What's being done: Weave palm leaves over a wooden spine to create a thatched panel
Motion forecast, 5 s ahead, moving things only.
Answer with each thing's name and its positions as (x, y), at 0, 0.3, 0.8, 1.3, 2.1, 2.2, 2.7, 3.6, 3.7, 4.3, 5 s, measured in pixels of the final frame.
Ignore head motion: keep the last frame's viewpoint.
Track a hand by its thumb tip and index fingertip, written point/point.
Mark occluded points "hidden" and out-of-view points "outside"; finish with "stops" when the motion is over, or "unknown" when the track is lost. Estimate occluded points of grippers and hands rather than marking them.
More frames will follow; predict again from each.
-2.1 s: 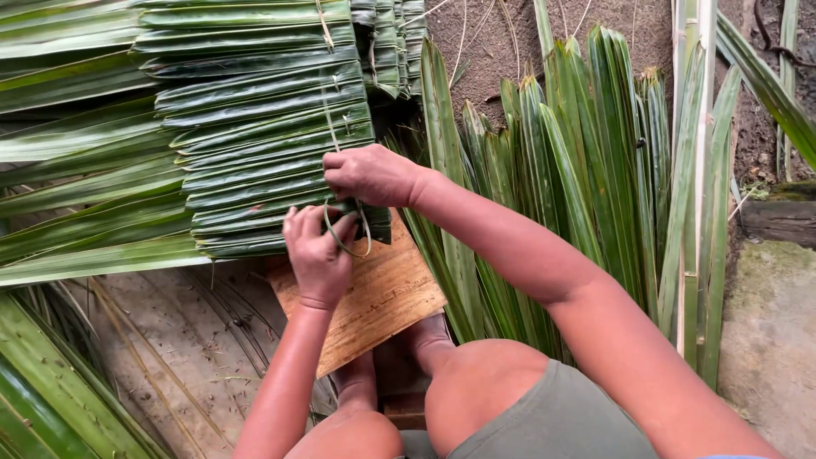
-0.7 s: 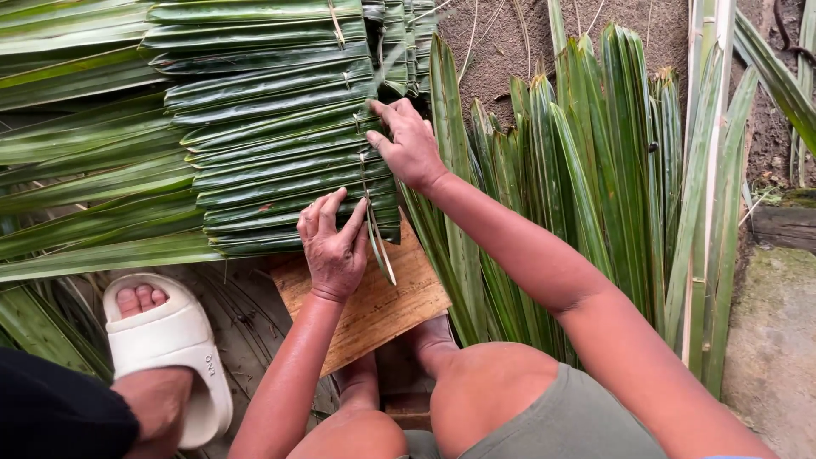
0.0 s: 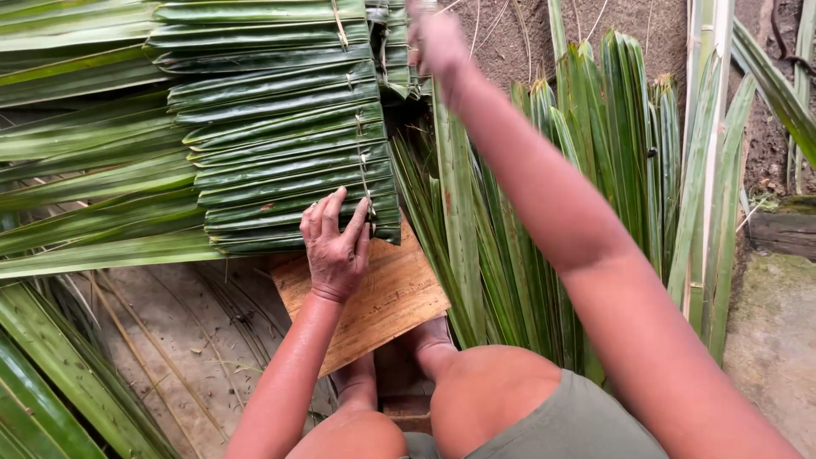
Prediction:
thin stitching strip: (414, 26) (403, 36) (457, 90) (439, 66) (451, 40) (451, 51) (344, 136) (364, 148) (362, 146) (384, 163) (419, 105)
left hand: (368, 219)/(369, 197) (368, 216)/(367, 193) (369, 215)/(368, 193) (366, 200)/(359, 199) (373, 196)/(358, 196) (374, 183)/(364, 173) (377, 181)/(372, 181) (377, 191)/(371, 185) (381, 195)/(375, 184) (395, 195)/(389, 191) (396, 192)/(387, 198)
right hand: (413, 17)/(405, 27) (365, 165)/(356, 149) (351, 154)/(365, 151) (353, 155)/(366, 149) (360, 153)/(369, 154) (359, 149)/(368, 149) (363, 182)/(382, 185) (395, 207)/(398, 227) (395, 206)/(399, 227) (404, 188)/(409, 189) (420, 216)/(428, 217)

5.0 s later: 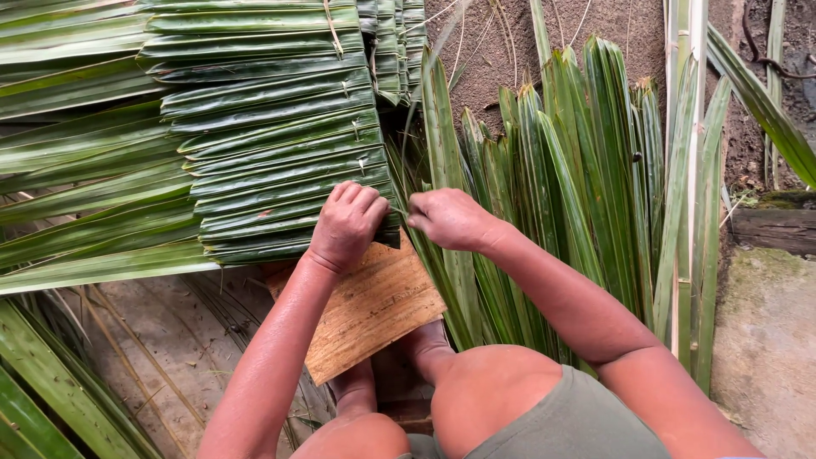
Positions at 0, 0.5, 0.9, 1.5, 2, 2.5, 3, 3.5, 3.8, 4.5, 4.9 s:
stitched palm leaf panel: (258, 134) (257, 135) (254, 134) (272, 125) (269, 112) (259, 100) (190, 86) (210, 47) (223, 137) stops
thin stitching strip: (411, 115) (481, 137) (388, 171) hidden hidden hidden hidden hidden hidden hidden hidden
left hand: (389, 198)/(380, 204) (394, 201)/(382, 203) (389, 199)/(377, 203) (409, 272)/(410, 278) (383, 241)/(397, 237) (409, 253)/(390, 223) (374, 253)/(382, 240) (341, 124)/(341, 123) (354, 198)/(367, 204) (346, 380)/(343, 368) (355, 350)/(345, 323)
right hand: (413, 222)/(420, 222) (420, 177)/(418, 187) (399, 210)/(409, 224) outside/(620, 3) (519, 78)/(537, 79) (350, 84)/(350, 65) (322, 13)/outside (451, 185)/(442, 171) (534, 266)/(525, 250) outside outside

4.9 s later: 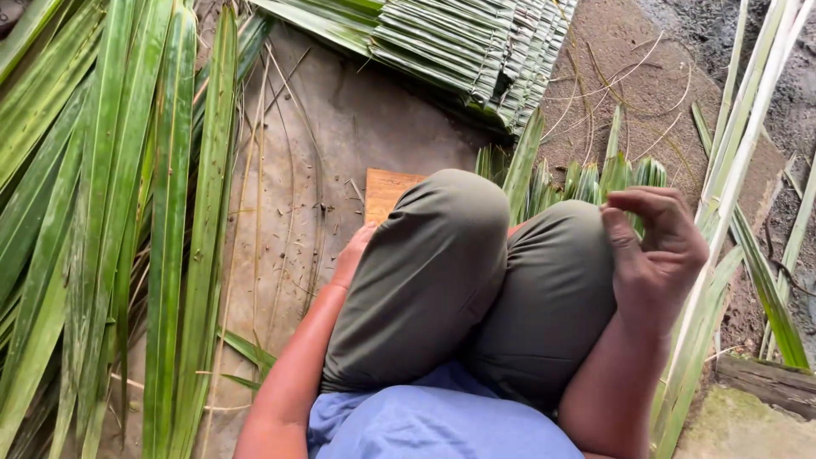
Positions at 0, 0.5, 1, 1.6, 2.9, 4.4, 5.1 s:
long green palm midrib strip: hidden hidden hidden hidden (225, 220) (575, 150) (613, 219)
left hand: (379, 245)/(382, 225) (372, 236)/(381, 225) (280, 212)/(279, 202) (129, 250)/(108, 231) (193, 189)/(189, 186) (475, 223)/(485, 215) (439, 271)/(448, 273)
right hand: (609, 213)/(621, 202) (588, 200)/(597, 195) (598, 197)/(608, 194) (611, 201)/(625, 198) (627, 202)/(638, 199) (590, 216)/(596, 208) (675, 208)/(670, 190)

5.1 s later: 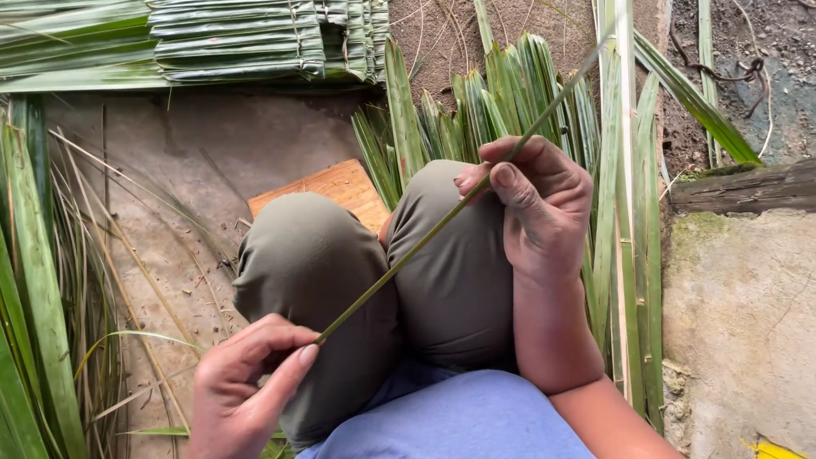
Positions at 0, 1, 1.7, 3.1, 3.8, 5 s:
long green palm midrib strip: (453, 210) (400, 228) (343, 238) (430, 204) (394, 219) (159, 324)
left hand: (308, 358)/(319, 354) (178, 409)/(187, 397) (52, 431)/(73, 413) (284, 340)/(299, 331) (217, 372)/(232, 362) (75, 389)/(82, 383)
right hand: (502, 175)/(492, 150) (490, 151)/(488, 147) (511, 136)/(499, 136) (533, 102)/(534, 120) (557, 78)/(550, 85) (717, 22)/(698, 22)

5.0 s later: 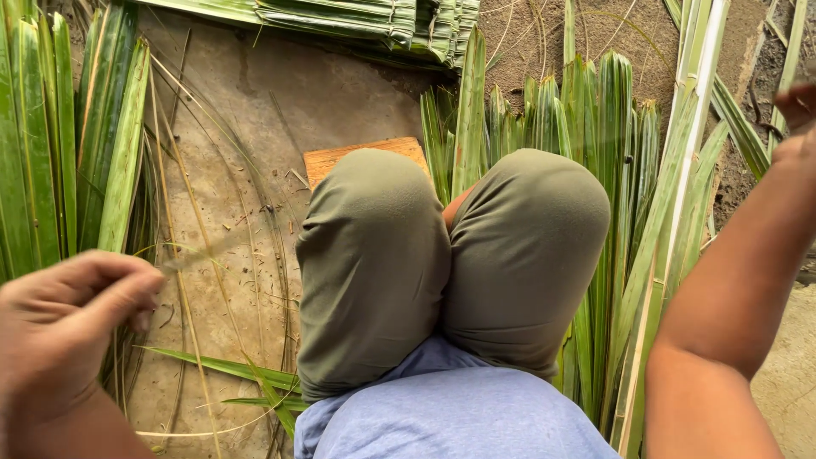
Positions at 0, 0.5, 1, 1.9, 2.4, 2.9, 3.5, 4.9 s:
long green palm midrib strip: (223, 242) (231, 120) (513, 149) (446, 58) (414, 54) (413, 58) (393, 58) (400, 46)
left hand: (142, 282)/(148, 279) (251, 208)/(260, 188) (518, 97)/(507, 95) (586, 155)/(612, 145) (592, 181)/(601, 176) (567, 225)/(559, 226) (548, 205)/(540, 217) (562, 213)/(543, 209)
right hand: outside (450, 155)/(435, 124) (551, 183)/(591, 174) (626, 148)/(609, 173) (576, 202)/(586, 208) (625, 208)/(613, 236) (590, 209)/(625, 167) (570, 214)/(562, 222)

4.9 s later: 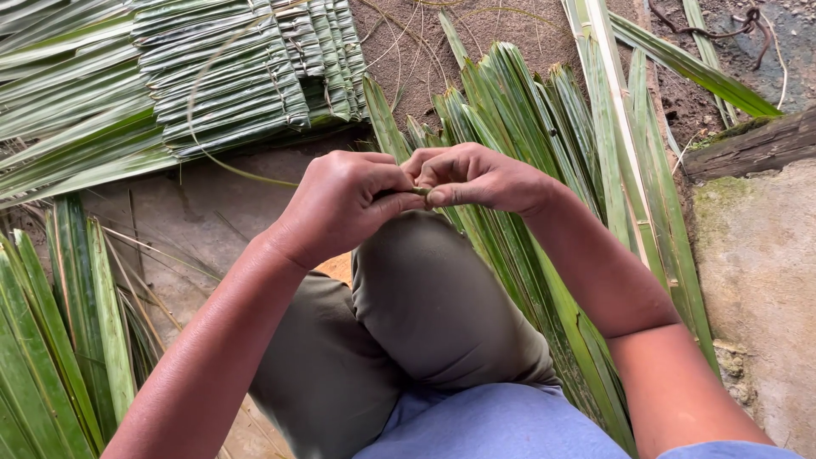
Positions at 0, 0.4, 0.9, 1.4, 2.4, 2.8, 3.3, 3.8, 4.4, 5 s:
long green palm midrib strip: (198, 143) (208, 139) (218, 145) (236, 141) (222, 154) (177, 169) (176, 154) (174, 168) (173, 163) (194, 161)
left hand: (415, 201)/(400, 204) (394, 165)/(389, 170) (404, 164)/(394, 142) (409, 162)/(401, 145) (380, 156)/(376, 136) (382, 158)/(374, 161) (384, 164)/(372, 169) (372, 163)/(358, 168) (362, 153)/(360, 163) (386, 159)/(390, 170)
right hand: (424, 198)/(428, 206) (434, 159)/(423, 146) (412, 145)/(414, 141) (417, 138)/(425, 140) (413, 160)/(419, 171) (410, 136)/(408, 126) (400, 138)/(393, 143) (406, 144)/(401, 149) (435, 121)/(418, 100) (397, 152)/(400, 135)

